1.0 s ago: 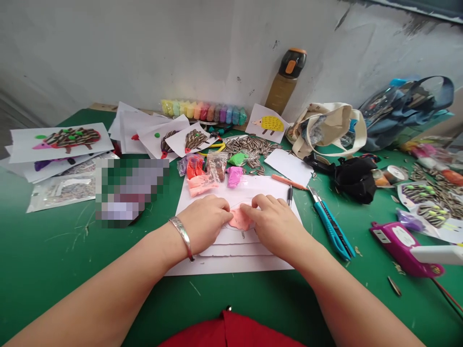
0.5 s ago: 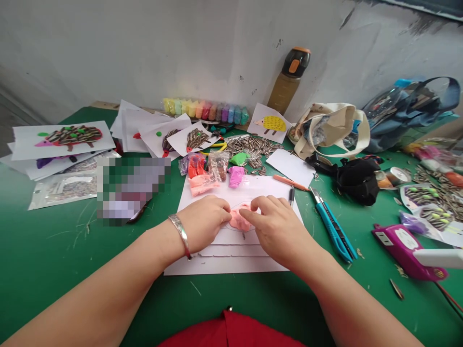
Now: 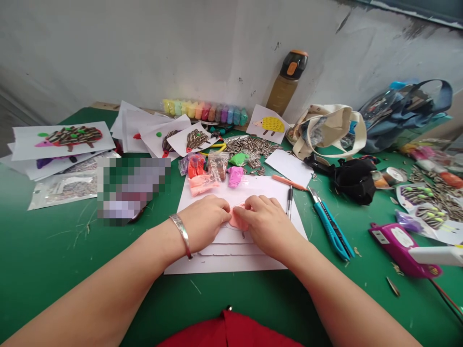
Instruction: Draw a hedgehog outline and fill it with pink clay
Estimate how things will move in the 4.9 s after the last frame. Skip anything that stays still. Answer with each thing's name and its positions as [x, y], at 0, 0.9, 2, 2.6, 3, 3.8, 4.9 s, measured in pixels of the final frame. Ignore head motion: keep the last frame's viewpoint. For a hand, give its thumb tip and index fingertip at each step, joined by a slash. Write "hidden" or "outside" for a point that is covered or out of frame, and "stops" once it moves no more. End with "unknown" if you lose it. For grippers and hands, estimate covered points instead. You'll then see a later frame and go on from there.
small plastic bag of pink clay: [202, 184] [202, 184] [209, 183] [242, 198] [245, 201] [245, 205] [247, 206]
left hand: [223, 220]/[228, 229] [222, 213]/[223, 226] [211, 187]/[211, 174] [239, 207]/[251, 183] [244, 198]/[242, 191] [248, 201]/[245, 201] [254, 209]/[243, 209]
right hand: [251, 219]/[242, 223] [245, 225]/[232, 224] [270, 203]/[255, 197] [263, 195]/[258, 212] [261, 197]/[257, 207] [255, 202]/[257, 217] [249, 212]/[241, 218]

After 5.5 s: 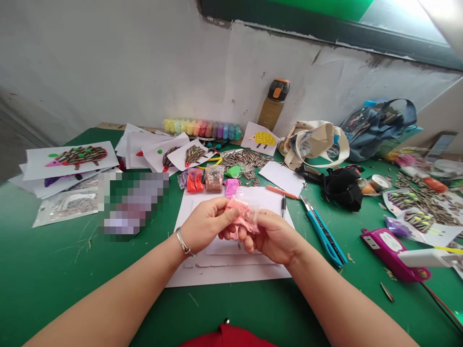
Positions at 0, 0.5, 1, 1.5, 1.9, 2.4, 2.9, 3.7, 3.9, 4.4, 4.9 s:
small plastic bag of pink clay: [242, 215] [241, 216] [243, 217] [243, 217] [218, 188] [202, 182] [199, 187] [193, 197] stops
small pinch of pink clay: hidden hidden hidden hidden [253, 214] [258, 206] [256, 204] [241, 214] [237, 210] [239, 211] [244, 214]
left hand: [246, 209]/[240, 218] [246, 214]/[245, 216] [248, 217]/[243, 221] [242, 211]/[243, 208] [222, 187]/[219, 189] [205, 178]/[200, 174] [208, 184]/[209, 184] [250, 213]/[246, 214] [244, 207]/[238, 209] [246, 204]/[243, 215] [251, 218]/[243, 204]
right hand: [245, 216]/[238, 229] [239, 227]/[237, 230] [243, 234]/[234, 223] [248, 227]/[236, 221] [254, 214]/[250, 209] [258, 202]/[254, 203] [259, 202]/[259, 191] [237, 216]/[234, 204] [249, 212]/[244, 199] [238, 216]/[236, 216] [248, 215]/[245, 219]

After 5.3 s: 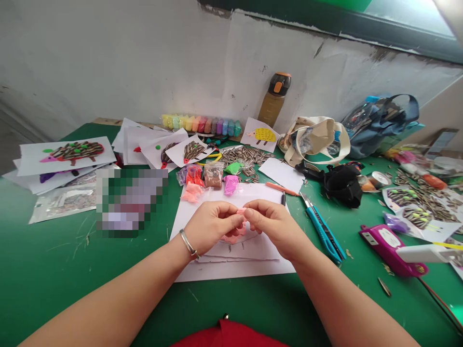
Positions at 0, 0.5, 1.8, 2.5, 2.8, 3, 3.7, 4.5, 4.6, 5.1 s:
small pinch of pink clay: [242, 213] [243, 212] [245, 216] [247, 224] [249, 226] [250, 227] [248, 224] [249, 227] [249, 227] hidden
left hand: [251, 215]/[244, 224] [253, 216]/[244, 228] [251, 210]/[240, 224] [236, 214]/[237, 222] [244, 230]/[245, 228] [244, 231]/[246, 228] [244, 231]/[247, 224] [234, 230]/[247, 225] stops
right hand: [244, 210]/[242, 217] [247, 207]/[241, 213] [247, 209]/[243, 215] [252, 218]/[249, 223] [253, 218]/[250, 226] [256, 218]/[253, 226] [265, 250]/[247, 234] [270, 239]/[252, 236] [267, 244]/[251, 243] [264, 240]/[243, 233]

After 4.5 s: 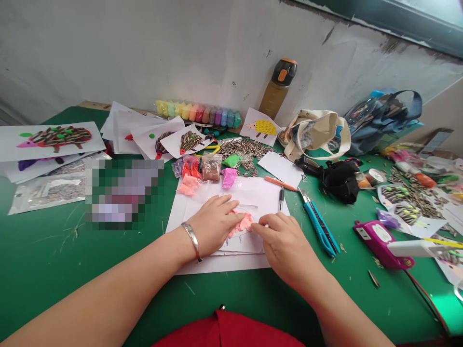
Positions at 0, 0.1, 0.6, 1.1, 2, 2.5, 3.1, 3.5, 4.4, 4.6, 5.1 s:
left hand: [232, 224]/[245, 219] [232, 224]/[244, 219] [234, 225]/[242, 220] [234, 224]/[244, 221] [235, 226]/[245, 221] [232, 227]/[246, 220] [227, 227]/[245, 220] [227, 226]/[244, 220] [220, 212]/[236, 210] [222, 214]/[232, 221] [221, 217]/[234, 220]
right hand: [268, 234]/[250, 231] [265, 238]/[248, 237] [261, 234]/[240, 227] [267, 232]/[246, 230] [255, 242]/[235, 238] [253, 242]/[234, 240] [256, 240]/[236, 239] [264, 233]/[242, 225] [262, 227]/[243, 218] [260, 226]/[242, 218] [255, 224]/[239, 218]

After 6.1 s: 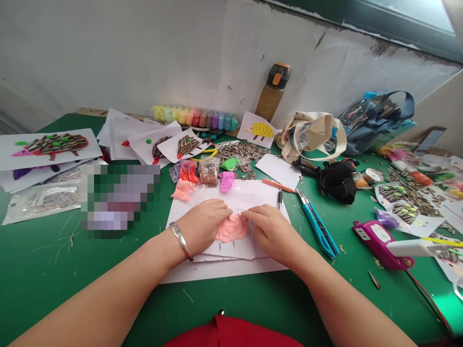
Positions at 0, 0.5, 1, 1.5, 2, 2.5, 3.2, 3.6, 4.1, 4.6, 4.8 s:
left hand: [220, 220]/[232, 221] [216, 223]/[231, 221] [216, 218]/[227, 221] [213, 219]/[220, 227] [214, 221]/[220, 227] [214, 216]/[221, 222] [213, 211]/[216, 221] [211, 212]/[216, 222] [212, 222]/[220, 227] [211, 227]/[235, 219] [213, 230]/[234, 220]
right hand: [260, 225]/[239, 218] [256, 225]/[236, 213] [253, 225]/[232, 212] [248, 226]/[232, 217] [249, 226]/[231, 216] [246, 226]/[226, 214] [247, 229]/[223, 219] [247, 228]/[224, 218] [258, 222]/[235, 215] [261, 221]/[237, 217] [262, 224]/[239, 223]

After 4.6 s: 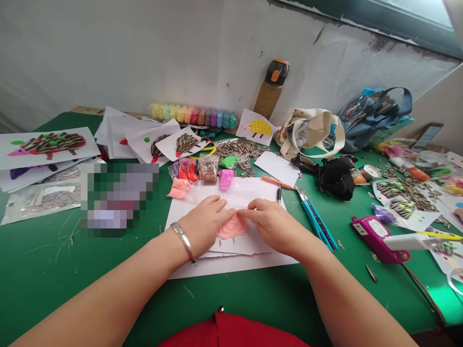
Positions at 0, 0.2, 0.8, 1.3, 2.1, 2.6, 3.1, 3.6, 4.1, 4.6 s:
right hand: [261, 217]/[236, 214] [261, 220]/[239, 220] [265, 225]/[243, 225] [269, 228]/[245, 228] [269, 228]/[250, 238] [264, 234]/[247, 241] [262, 232]/[246, 240] [263, 227]/[245, 232] [260, 227]/[245, 234] [259, 222]/[240, 221]

